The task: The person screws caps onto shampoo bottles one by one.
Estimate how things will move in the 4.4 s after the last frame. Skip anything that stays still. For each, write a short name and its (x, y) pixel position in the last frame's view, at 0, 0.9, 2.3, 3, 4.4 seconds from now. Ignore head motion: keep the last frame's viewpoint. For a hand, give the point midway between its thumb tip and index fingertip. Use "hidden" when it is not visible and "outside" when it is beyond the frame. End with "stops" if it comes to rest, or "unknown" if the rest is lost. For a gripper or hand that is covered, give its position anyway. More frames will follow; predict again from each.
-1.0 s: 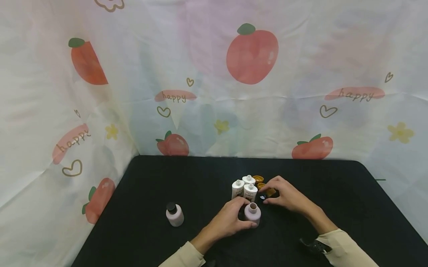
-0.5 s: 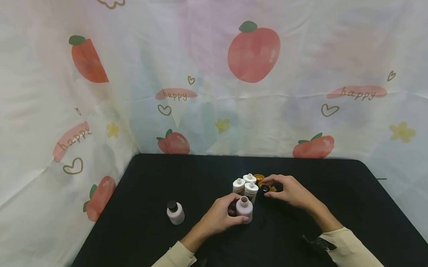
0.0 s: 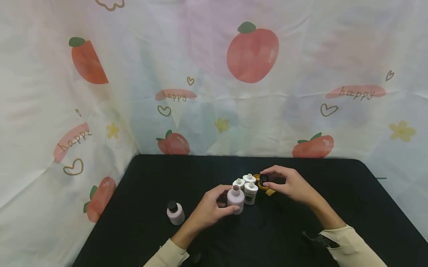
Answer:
pale pink bottle: (235, 200) (230, 187) (229, 186) (233, 187) (234, 186)
black bottle cap: (264, 179) (255, 170) (242, 165) (237, 167) (236, 169)
left hand: (245, 198) (238, 185) (238, 185) (241, 185) (241, 183)
right hand: (270, 179) (263, 170) (250, 167) (246, 167) (244, 169)

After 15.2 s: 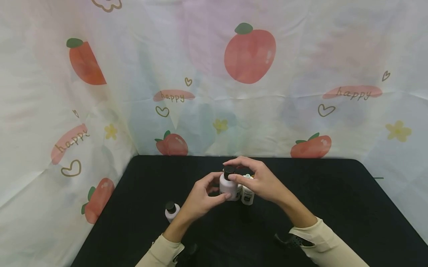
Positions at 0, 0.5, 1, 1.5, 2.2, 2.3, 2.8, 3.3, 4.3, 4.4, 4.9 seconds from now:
pale pink bottle: (229, 187) (231, 188) (230, 188) (228, 189) (225, 191) (224, 191) (221, 191) (217, 194) (206, 203) (206, 204) (201, 208)
black bottle cap: (229, 172) (231, 174) (231, 173) (230, 175) (226, 179) (226, 179) (222, 182) (218, 186) (205, 195) (204, 197) (199, 199)
left hand: (237, 183) (238, 184) (238, 184) (236, 184) (233, 189) (232, 189) (230, 189) (226, 193) (214, 201) (213, 202) (209, 205)
right hand: (235, 171) (235, 175) (235, 174) (236, 175) (232, 179) (231, 180) (228, 183) (225, 187) (212, 195) (211, 197) (207, 199)

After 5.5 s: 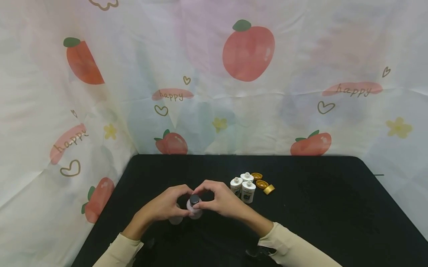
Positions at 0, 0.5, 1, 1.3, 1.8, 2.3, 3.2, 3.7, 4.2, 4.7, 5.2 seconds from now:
left hand: (203, 205) (200, 207) (198, 208) (199, 209) (199, 210) (198, 211) (212, 190) (223, 185) (232, 182) (237, 180) (239, 181)
right hand: (202, 199) (199, 202) (198, 204) (198, 204) (197, 203) (197, 204) (222, 188) (240, 181) (254, 175) (265, 176) (272, 178)

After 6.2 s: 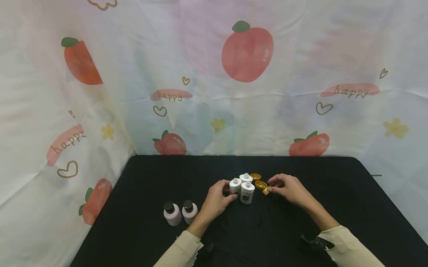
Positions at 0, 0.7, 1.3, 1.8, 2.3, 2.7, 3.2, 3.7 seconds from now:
white shampoo bottle: (235, 188) (235, 188) (231, 186) (228, 185) (227, 181) (226, 179) (225, 176) (223, 173)
gold bottle cap: (267, 191) (267, 192) (269, 193) (271, 192) (269, 183) (269, 175) (266, 169) (264, 163)
left hand: (242, 190) (243, 191) (239, 188) (237, 186) (237, 182) (236, 181) (234, 178) (232, 175)
right hand: (275, 186) (276, 189) (276, 193) (278, 192) (276, 184) (276, 175) (274, 169) (270, 163)

